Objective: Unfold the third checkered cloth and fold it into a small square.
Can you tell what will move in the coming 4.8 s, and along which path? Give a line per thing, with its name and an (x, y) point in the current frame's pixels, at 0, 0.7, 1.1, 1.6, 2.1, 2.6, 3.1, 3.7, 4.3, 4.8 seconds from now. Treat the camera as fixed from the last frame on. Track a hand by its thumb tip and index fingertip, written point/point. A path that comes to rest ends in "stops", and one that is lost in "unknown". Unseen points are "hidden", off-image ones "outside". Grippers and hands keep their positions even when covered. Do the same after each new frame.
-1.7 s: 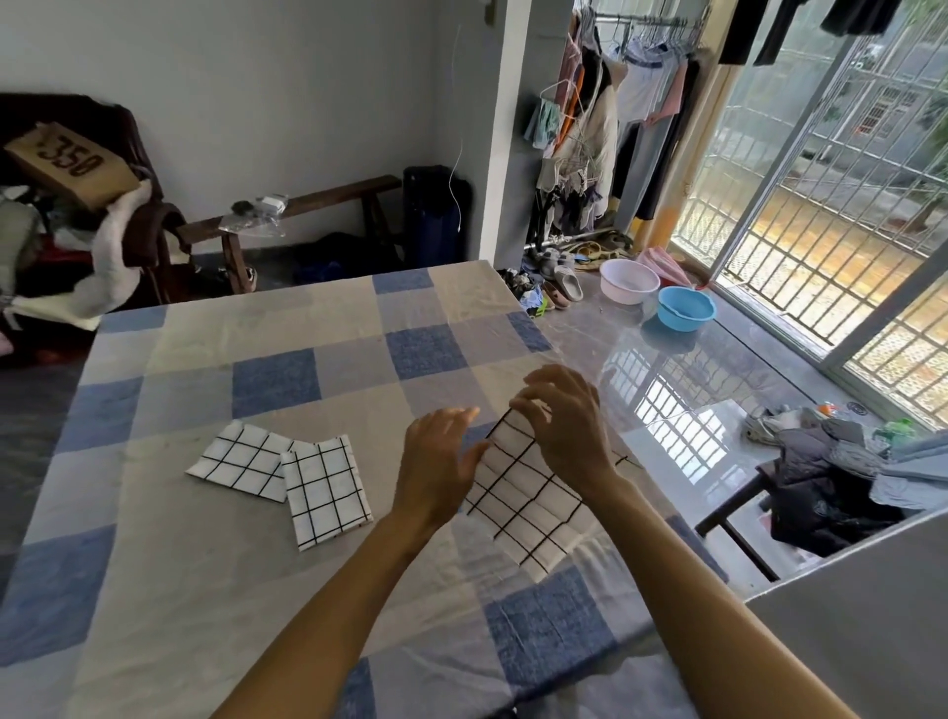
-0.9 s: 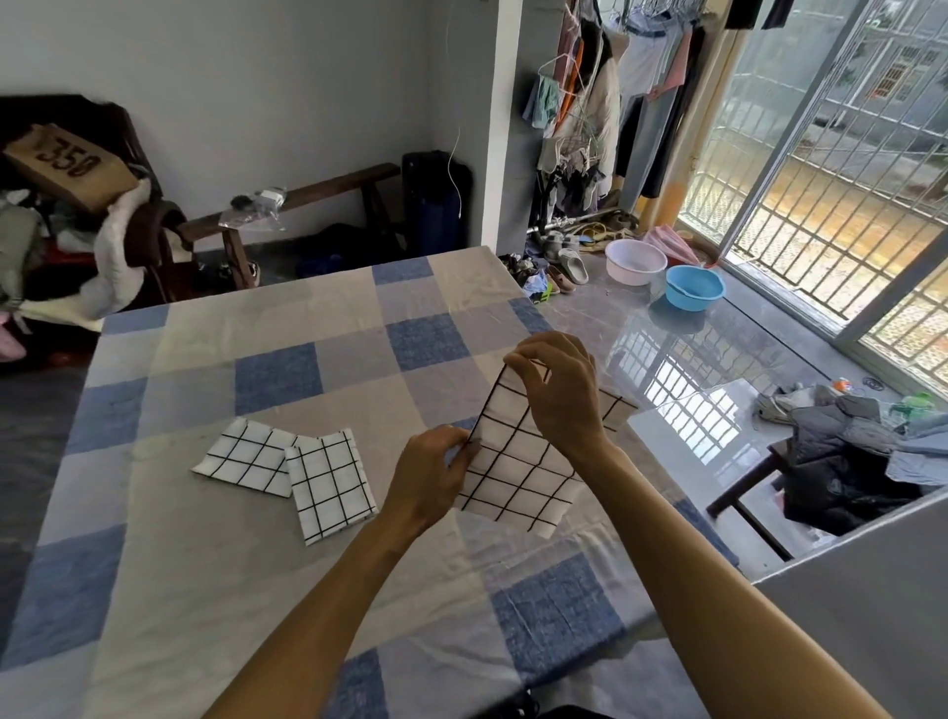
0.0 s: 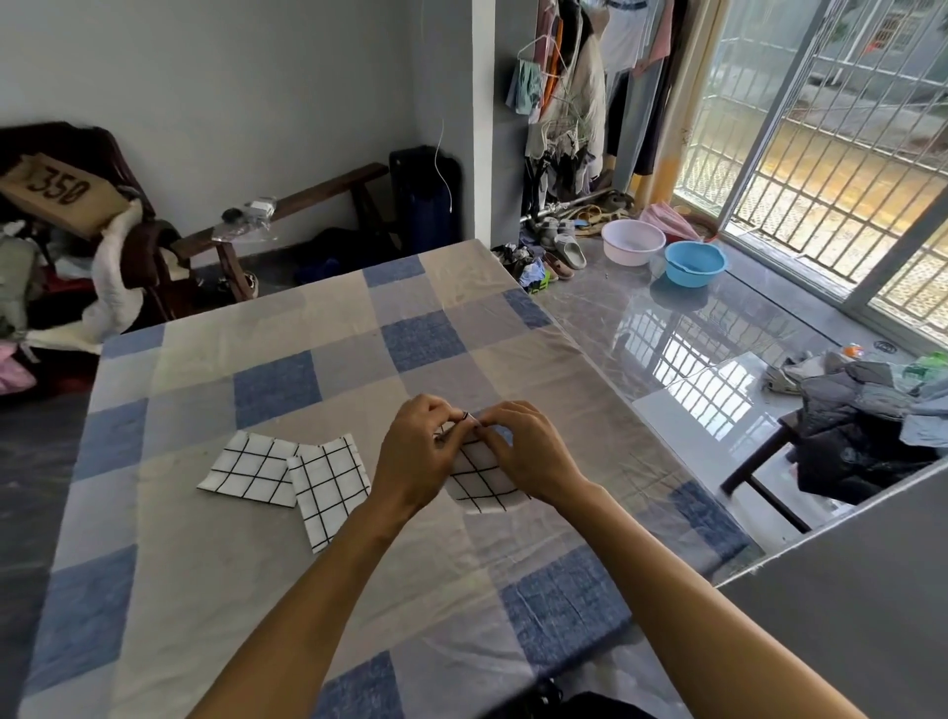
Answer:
white checkered cloth: (477, 471) (469, 452) (472, 431) (461, 418) (460, 407) (469, 407) (472, 412) (487, 399) (469, 452) (456, 428)
left hand: (470, 421)/(465, 420) (459, 412)/(458, 400) (441, 391)/(441, 389) (444, 376)/(445, 369) (442, 396)/(447, 396) (434, 414)/(431, 429) (444, 421)/(440, 440) (442, 415)/(428, 388) (459, 396)/(463, 392) (419, 382)/(416, 377)
right hand: (478, 428)/(472, 425) (483, 404)/(477, 412) (498, 379)/(493, 388) (453, 386)/(460, 358) (463, 366)/(464, 370) (474, 345)/(470, 351) (480, 358)/(476, 364) (498, 361)/(496, 365) (480, 397)/(486, 404) (516, 380)/(512, 379)

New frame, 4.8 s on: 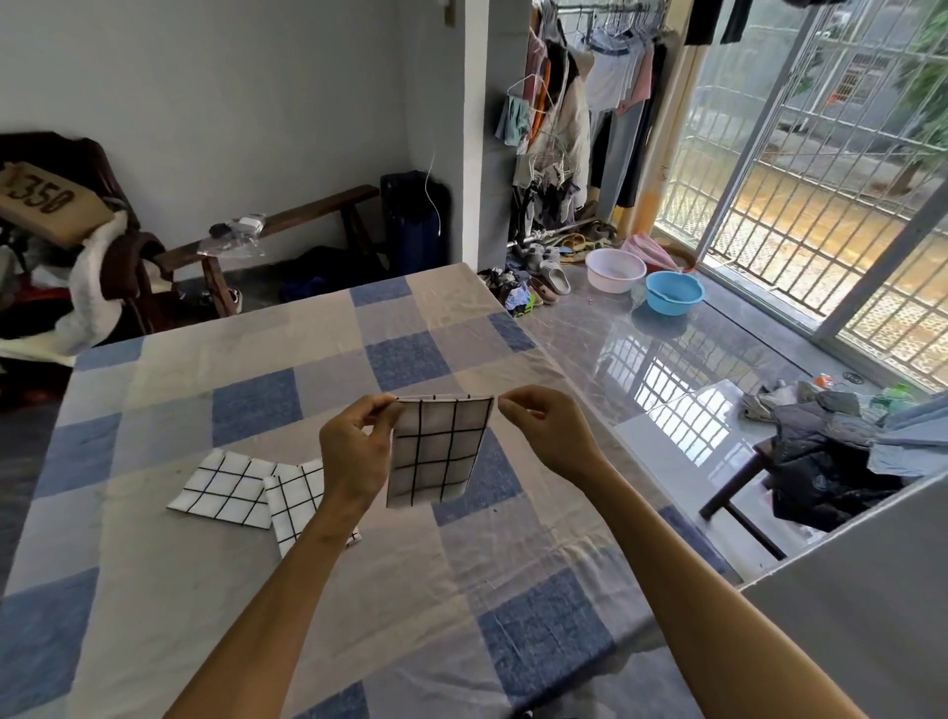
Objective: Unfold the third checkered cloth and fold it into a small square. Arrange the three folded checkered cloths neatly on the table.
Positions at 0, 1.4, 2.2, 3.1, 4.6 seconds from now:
white checkered cloth: (438, 449) (464, 472) (486, 495) (463, 516) (435, 432)
left hand: (402, 403)/(400, 398) (452, 424)/(458, 426) (495, 445)/(500, 446) (459, 483)/(464, 477) (387, 394)/(379, 389)
right hand: (499, 402)/(495, 401) (483, 461)/(487, 467) (494, 448)/(494, 441) (498, 513)/(509, 478) (448, 394)/(450, 398)

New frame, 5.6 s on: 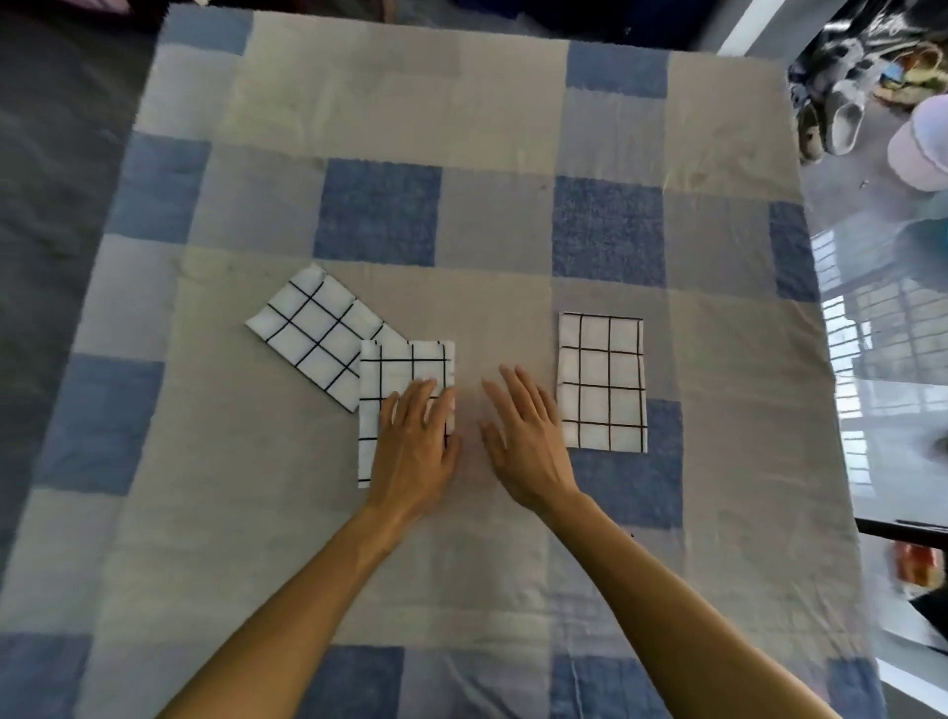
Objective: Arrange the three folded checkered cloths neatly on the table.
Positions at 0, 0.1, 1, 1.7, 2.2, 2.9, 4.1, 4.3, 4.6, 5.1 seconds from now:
white checkered cloth: (406, 408) (406, 408) (417, 405) (468, 345) (463, 370) stops
white checkered cloth: (321, 334) (321, 334) (321, 334) (321, 334) (321, 334) (321, 334) (302, 336) (288, 335) (278, 333) (283, 288)
left hand: (458, 427)/(446, 394) (426, 453)/(415, 420) (387, 475)/(380, 474) (428, 400)/(434, 399) (425, 429)/(428, 428) (428, 439)/(434, 414) (307, 395)/(309, 402) (294, 392)/(291, 395) (266, 376)/(267, 370) (241, 331)/(234, 330)
right hand: (483, 418)/(489, 380) (451, 437)/(453, 398) (440, 472)/(434, 461) (505, 416)/(499, 393) (491, 437)/(484, 423) (468, 425)/(466, 399) (368, 394)/(357, 381) (345, 385)/(339, 377) (318, 369)/(323, 360) (307, 335)/(312, 335)

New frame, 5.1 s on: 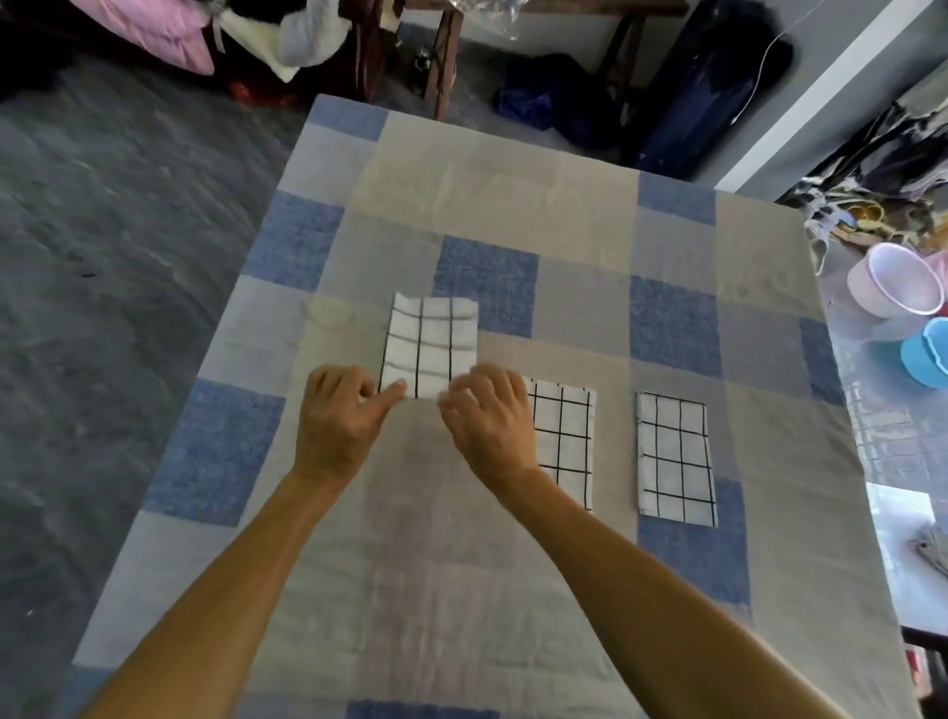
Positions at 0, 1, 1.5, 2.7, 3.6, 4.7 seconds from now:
white checkered cloth: (431, 347) (413, 421) (415, 429) stops
left hand: (395, 381)/(386, 380) (354, 478)/(362, 473) (392, 450)/(391, 413) (542, 490)/(532, 437) (654, 523)/(668, 487) (647, 490)/(647, 509)
right hand: (451, 391)/(455, 391) (423, 486)/(422, 483) (418, 452)/(435, 413) (555, 450)/(570, 414) (703, 533)/(700, 523) (720, 498)/(712, 511)

